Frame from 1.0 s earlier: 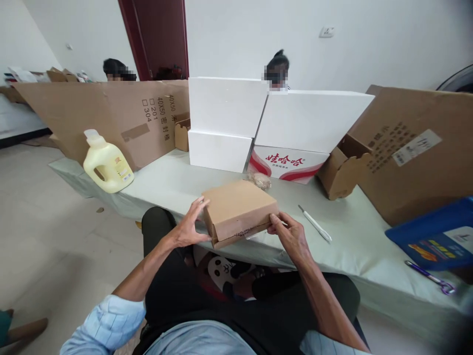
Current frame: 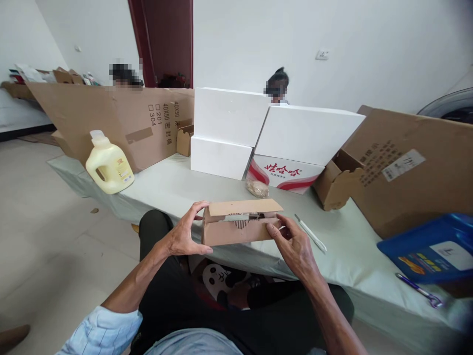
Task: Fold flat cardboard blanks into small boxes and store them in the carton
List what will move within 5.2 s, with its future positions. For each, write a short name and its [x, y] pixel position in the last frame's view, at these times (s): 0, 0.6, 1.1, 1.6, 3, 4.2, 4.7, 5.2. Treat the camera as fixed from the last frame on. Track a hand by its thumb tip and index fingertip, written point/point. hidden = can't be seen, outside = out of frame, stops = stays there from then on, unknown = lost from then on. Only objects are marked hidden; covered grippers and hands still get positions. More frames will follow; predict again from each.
small brown cardboard box with striped mark: [240, 222] [241, 235] [239, 241] [242, 241] [229, 227] [219, 212] stops
strip of clear tape: [250, 217] [250, 217] [250, 217] [244, 245] [289, 198] [253, 189] hidden hidden
left hand: [213, 251]/[210, 204] [205, 261]/[213, 216] [202, 263]/[214, 226] [203, 261]/[215, 226] [195, 245]/[202, 217] [193, 226]/[196, 200] [195, 224]/[198, 198] [197, 229]/[195, 201]
right hand: [269, 222]/[272, 215] [267, 234]/[272, 216] [269, 238]/[264, 230] [258, 245]/[251, 243] [295, 189]/[290, 196] [253, 196]/[254, 186] [254, 197]/[257, 183] [253, 204]/[250, 197]

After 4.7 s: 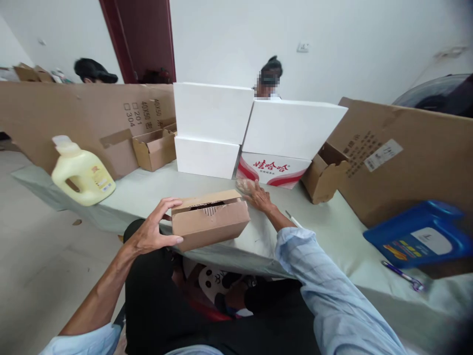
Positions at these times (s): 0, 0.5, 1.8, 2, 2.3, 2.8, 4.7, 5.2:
small brown cardboard box with striped mark: [210, 220] [200, 232] [220, 244] [228, 244] [232, 237] [239, 234] [347, 178] [338, 173]
left hand: [180, 235]/[182, 205] [182, 240]/[178, 210] [183, 245]/[181, 205] [193, 233]/[179, 199] [200, 212]/[176, 193] [204, 201]/[180, 184] [204, 223]/[196, 221] [203, 223]/[197, 222]
right hand: [244, 195]/[246, 182] [240, 208]/[237, 200] [250, 232]/[257, 209] [257, 229]/[268, 210] [256, 236]/[263, 221] [259, 250]/[268, 260] [329, 195]/[334, 198] [327, 196]/[331, 199]

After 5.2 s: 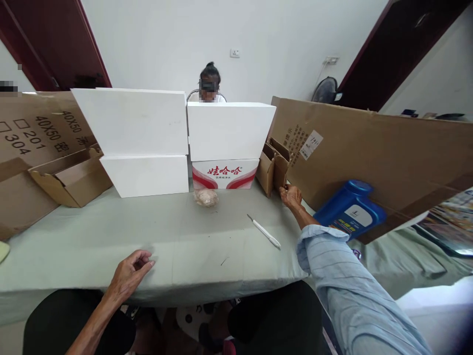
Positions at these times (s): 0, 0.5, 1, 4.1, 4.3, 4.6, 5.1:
small brown cardboard box with striped mark: [279, 167] [296, 171] stops
small brown cardboard box: [72, 178] [72, 178] [72, 178] hidden [171, 232] [180, 230] [187, 229]
left hand: [154, 260]/[150, 258] [152, 261]/[150, 256] [140, 257]/[139, 251] unknown
right hand: [278, 188]/[281, 189] [277, 205]/[277, 202] [262, 231]/[262, 228] unknown

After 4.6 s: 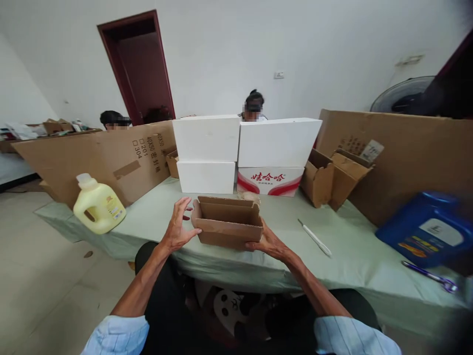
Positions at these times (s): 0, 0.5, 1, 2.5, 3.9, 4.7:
small brown cardboard box: [228, 223] [234, 223] [242, 232] [224, 226] [222, 228] [210, 220]
strip of clear tape: hidden hidden hidden [231, 215] hidden [249, 202]
left hand: [200, 227]/[191, 198] [206, 236]/[200, 196] [193, 243]/[214, 224] [209, 241]/[206, 206] [208, 241]/[212, 212] [198, 226]/[198, 203]
right hand: [247, 243]/[249, 209] [252, 238]/[250, 214] [265, 216]/[256, 226] [236, 220]/[231, 208] [233, 215]/[230, 219] [259, 205]/[258, 210]

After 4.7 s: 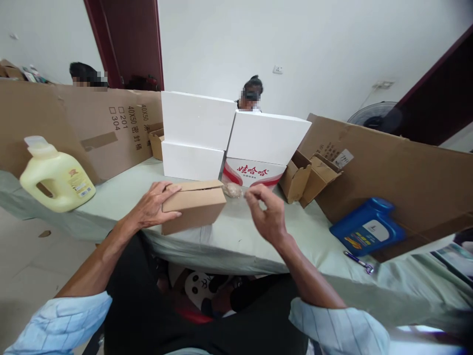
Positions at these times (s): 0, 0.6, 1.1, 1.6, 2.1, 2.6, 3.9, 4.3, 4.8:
small brown cardboard box: [192, 205] [183, 203] [186, 200] [188, 201] [199, 218] [198, 229] [223, 209] [203, 217] [246, 213]
strip of clear tape: [236, 191] [228, 184] [235, 188] hidden hidden hidden hidden hidden hidden
left hand: [180, 211]/[182, 187] [168, 212]/[171, 189] [172, 213]/[177, 188] [173, 215]/[176, 188] [181, 231]/[177, 203] [157, 253]/[189, 216] [192, 202]/[166, 171] [186, 199]/[162, 181] [189, 205]/[178, 189]
right hand: [247, 195]/[245, 200] [238, 185]/[241, 188] [237, 187]/[240, 182] [232, 189]/[232, 186] [228, 204]/[227, 208] [225, 235]/[212, 222] [234, 228]/[240, 229] [234, 243]/[241, 251] [271, 250]/[277, 266]

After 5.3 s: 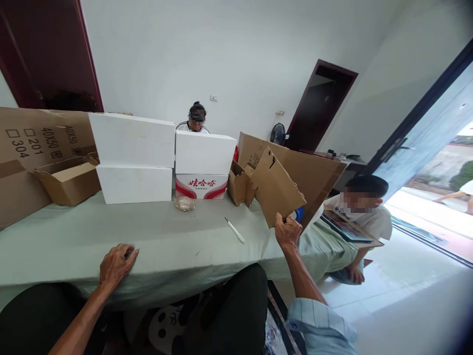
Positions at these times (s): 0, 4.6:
small brown cardboard box: [70, 182] [85, 166]
left hand: [135, 250]/[134, 253] [85, 180]/[75, 166]

